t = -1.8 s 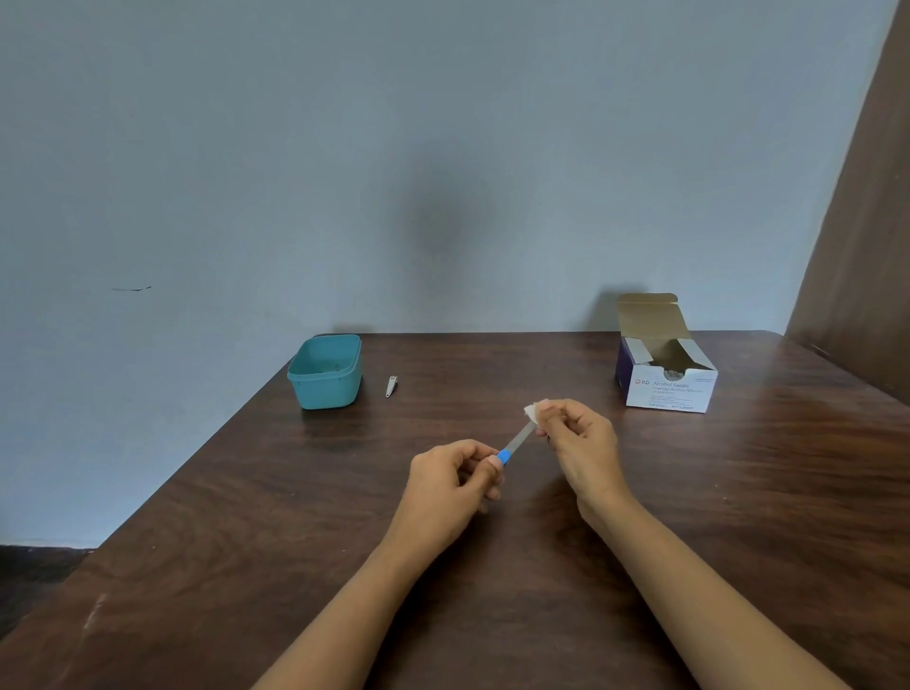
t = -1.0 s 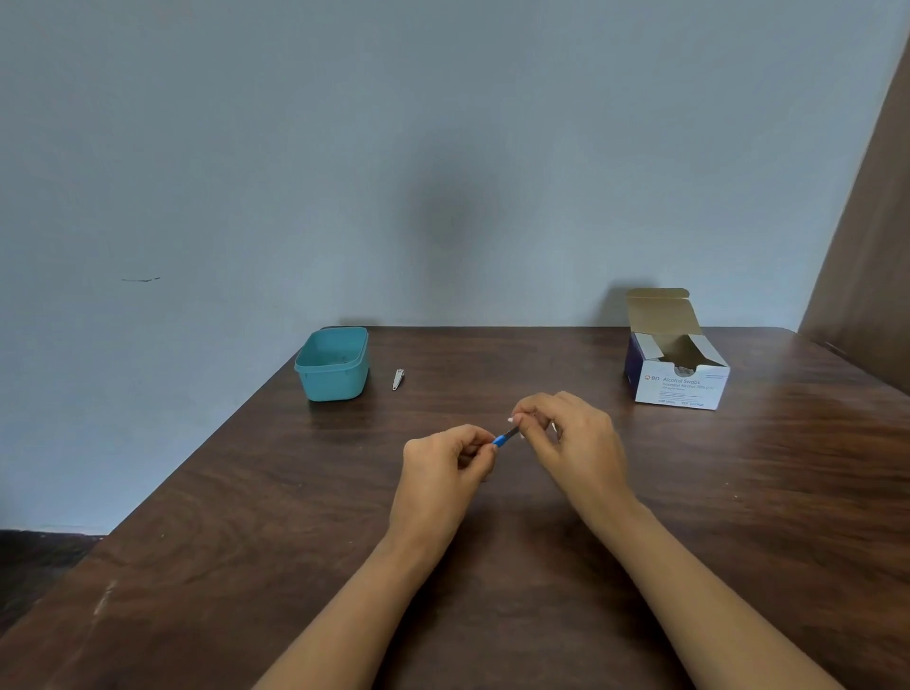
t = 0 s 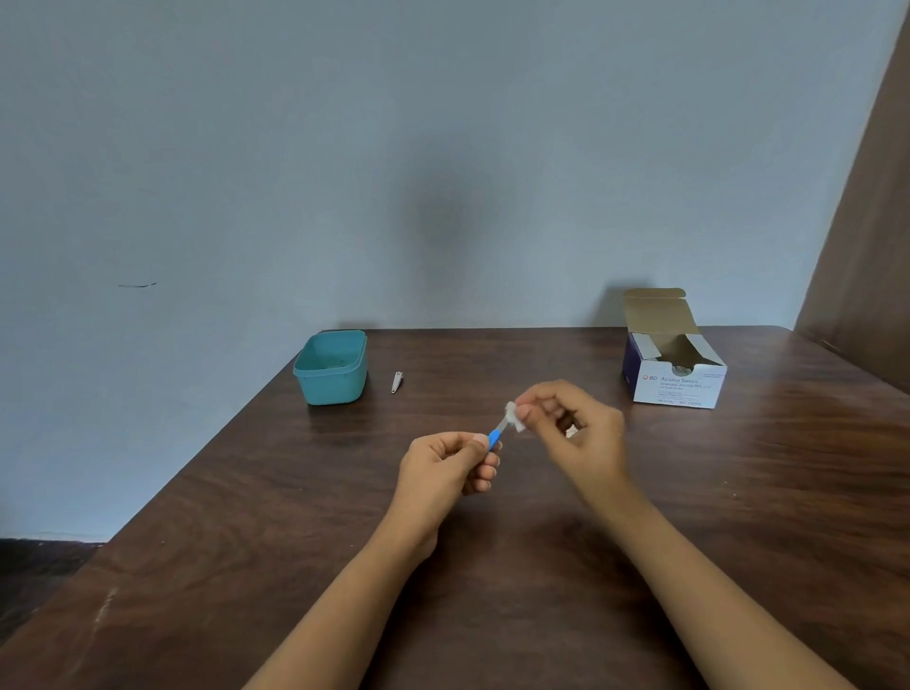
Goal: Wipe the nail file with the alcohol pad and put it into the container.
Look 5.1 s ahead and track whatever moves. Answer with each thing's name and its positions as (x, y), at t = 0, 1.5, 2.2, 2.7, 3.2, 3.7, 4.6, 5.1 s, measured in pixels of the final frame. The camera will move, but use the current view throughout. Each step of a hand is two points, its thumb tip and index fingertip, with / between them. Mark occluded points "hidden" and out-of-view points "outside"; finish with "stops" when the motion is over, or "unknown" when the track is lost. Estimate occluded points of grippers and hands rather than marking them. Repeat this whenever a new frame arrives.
metal nail file with blue handle: (498, 431) (496, 425) (492, 413) (499, 417) (501, 418) (503, 412) (506, 420) (514, 417)
small white alcohol pad: (513, 415) (547, 402) (512, 421) (507, 427) (498, 436) (502, 426) stops
left hand: (485, 439)/(503, 446) (480, 428)/(510, 448) (487, 435)/(495, 434) (490, 436)/(496, 441) (495, 439)/(498, 447) (506, 441)/(511, 453) (506, 456)/(506, 479) (509, 455)/(518, 479)
right hand: (522, 406)/(518, 406) (554, 395)/(552, 391) (522, 421)/(516, 413) (514, 424)/(504, 417) (498, 435)/(494, 428) (497, 426)/(487, 432) (497, 421)/(488, 437) (508, 417)/(498, 426)

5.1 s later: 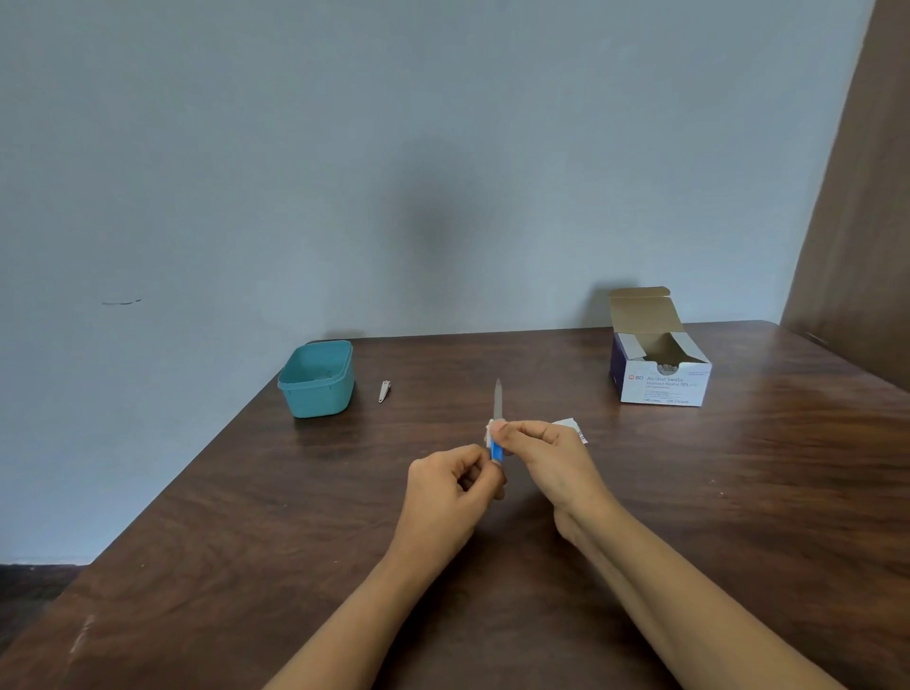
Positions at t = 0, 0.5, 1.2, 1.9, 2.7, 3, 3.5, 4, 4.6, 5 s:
metal nail file with blue handle: (498, 424) (494, 422) (496, 418) (487, 419) (489, 411) (493, 411) (465, 434) (440, 416) (438, 413) (446, 418)
small white alcohol pad: (491, 434) (487, 433) (491, 430) (487, 430) (488, 431) (489, 429) (475, 457) (477, 450) (468, 440) (469, 435)
left hand: (494, 463)/(503, 487) (493, 456)/(502, 483) (492, 452)/(502, 473) (486, 453)/(497, 476) (486, 448)/(499, 467) (469, 416)/(485, 427) (462, 416)/(485, 421) (436, 402)/(453, 402) (432, 401)/(451, 400) (443, 405)/(463, 406)
right hand: (492, 424)/(482, 434) (486, 423)/(486, 449) (490, 418)/(487, 439) (485, 425)/(481, 437) (480, 438)/(477, 439) (484, 433)/(478, 437) (461, 465)/(465, 477) (464, 467)/(468, 469) (476, 442)/(475, 442) (473, 434)/(476, 439)

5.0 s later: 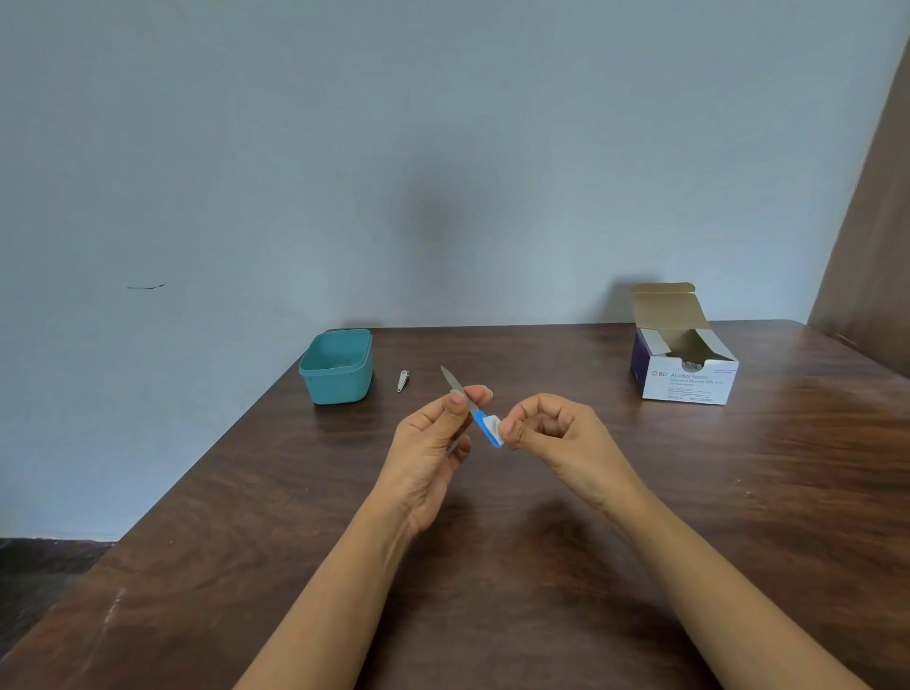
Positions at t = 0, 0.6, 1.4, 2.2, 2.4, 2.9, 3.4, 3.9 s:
metal nail file with blue handle: (471, 407) (472, 406) (474, 407) (481, 414) stops
small white alcohol pad: (493, 425) (493, 427) (509, 428) (505, 437) (501, 438) (493, 449) (500, 442) (494, 453)
left hand: (468, 394)/(489, 396) (469, 393)/(489, 395) (472, 394)/(492, 396) (477, 398)/(498, 403) (475, 398)/(498, 404) (488, 400)/(509, 404) (480, 404)/(501, 405) (480, 402)/(498, 403)
right hand: (497, 424)/(500, 429) (500, 417)/(487, 421) (514, 420)/(511, 429) (514, 424)/(506, 443) (516, 423)/(494, 435) (488, 450)/(483, 452) (492, 439)/(488, 460) (491, 457)/(486, 473)

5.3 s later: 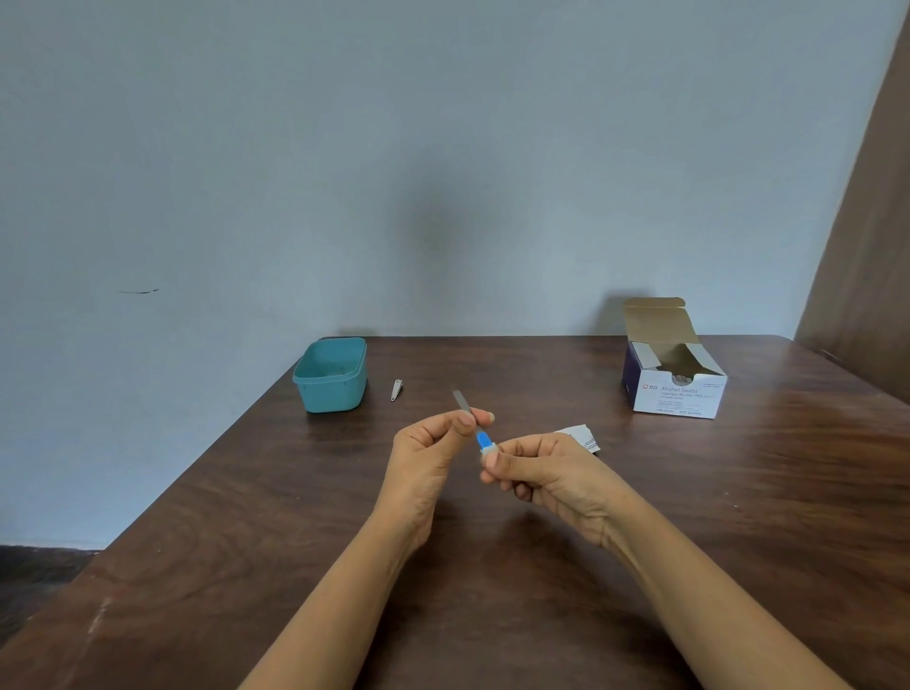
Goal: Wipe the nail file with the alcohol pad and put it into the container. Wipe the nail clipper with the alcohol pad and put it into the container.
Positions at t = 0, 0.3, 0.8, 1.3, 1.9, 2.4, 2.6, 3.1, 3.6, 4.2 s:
metal nail file with blue handle: (478, 430) (492, 442) (475, 426) (422, 399) (333, 335) (325, 344) (332, 351) hidden hidden (325, 374)
small white alcohol pad: (489, 452) (490, 447) (488, 449) (495, 444) (463, 439) (422, 383) (418, 380) (410, 388) (423, 377) (456, 369)
left hand: (475, 414)/(489, 416) (491, 429)/(507, 428) (471, 410)/(486, 410) (421, 388)/(434, 386) (327, 318)/(343, 322) (335, 326)/(326, 342) (339, 338)/(326, 343) (337, 360)/(331, 353) (366, 314)/(351, 321) (396, 376)/(394, 369)
right hand: (480, 463)/(476, 468) (481, 448)/(473, 460) (479, 456)/(475, 468) (488, 457)/(485, 462) (457, 446)/(454, 456) (417, 385)/(415, 398) (416, 379)/(412, 394) (407, 385)/(406, 396) (419, 375)/(415, 390) (449, 371)/(455, 369)

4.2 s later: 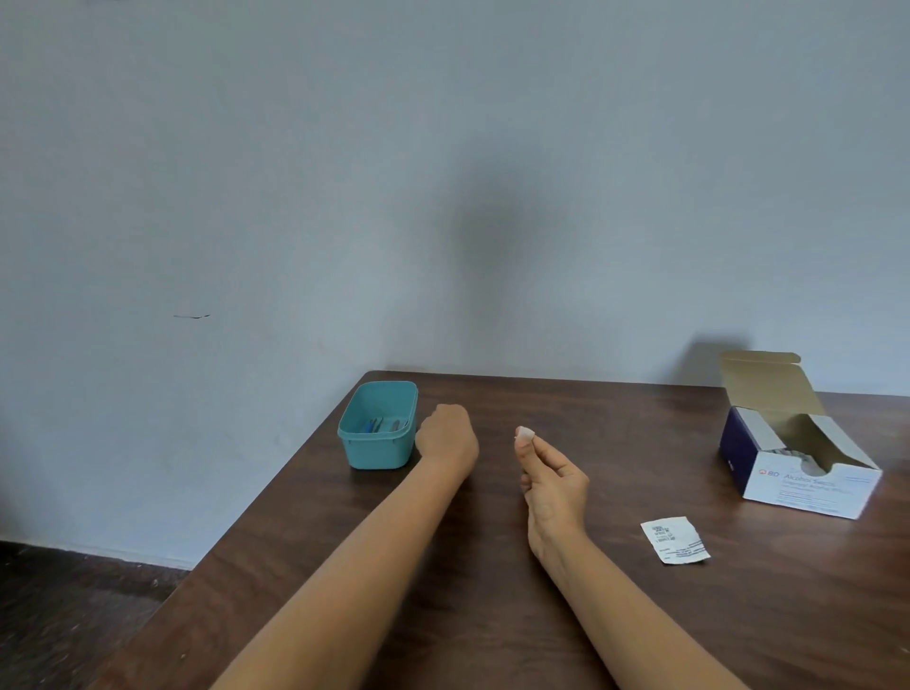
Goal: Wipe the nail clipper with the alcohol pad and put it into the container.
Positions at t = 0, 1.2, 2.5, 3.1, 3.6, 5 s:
small white alcohol pad: (525, 432) (613, 492) (612, 538) (661, 491) (626, 517) (645, 513)
silver nail clipper: hidden (571, 492) (587, 514) (646, 527) (626, 532) (643, 533)
left hand: (453, 432)/(448, 421) (593, 509)/(594, 501) (616, 536)/(608, 526) (643, 550)/(647, 559) (639, 544)/(623, 577) (629, 560)/(653, 586)
right hand: (517, 437)/(521, 431) (616, 496)/(611, 495) (613, 533)/(607, 537) (658, 488)/(656, 503) (622, 525)/(630, 522) (640, 505)/(635, 518)

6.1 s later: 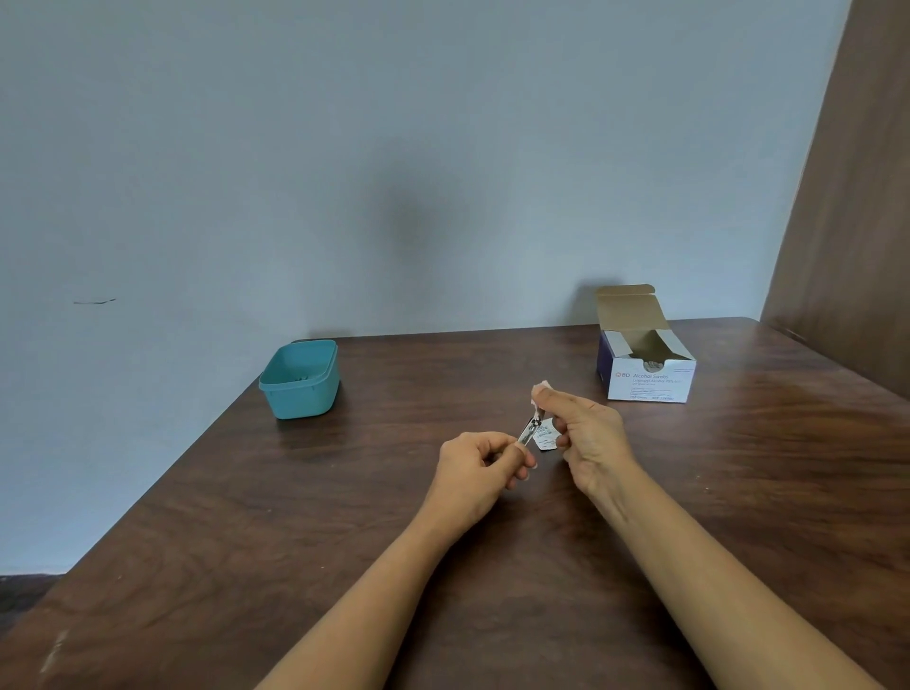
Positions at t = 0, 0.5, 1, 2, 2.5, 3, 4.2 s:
small white alcohol pad: (540, 390) (542, 390) (545, 395) (528, 388) (505, 396) (509, 408) (531, 390)
silver nail clipper: (530, 427) (530, 426) (537, 427) (514, 397) (506, 403) (507, 412) (522, 397)
left hand: (517, 448)/(536, 465) (515, 447)/(535, 463) (522, 446)/(540, 463) (515, 422)/(534, 441) (506, 424)/(522, 446) (506, 429)/(519, 459) (520, 416)/(528, 437)
right hand: (530, 388)/(537, 398) (539, 386)/(535, 391) (546, 383)/(548, 403) (523, 383)/(521, 404) (507, 398)/(508, 396) (504, 405)/(508, 408) (519, 377)/(497, 398)

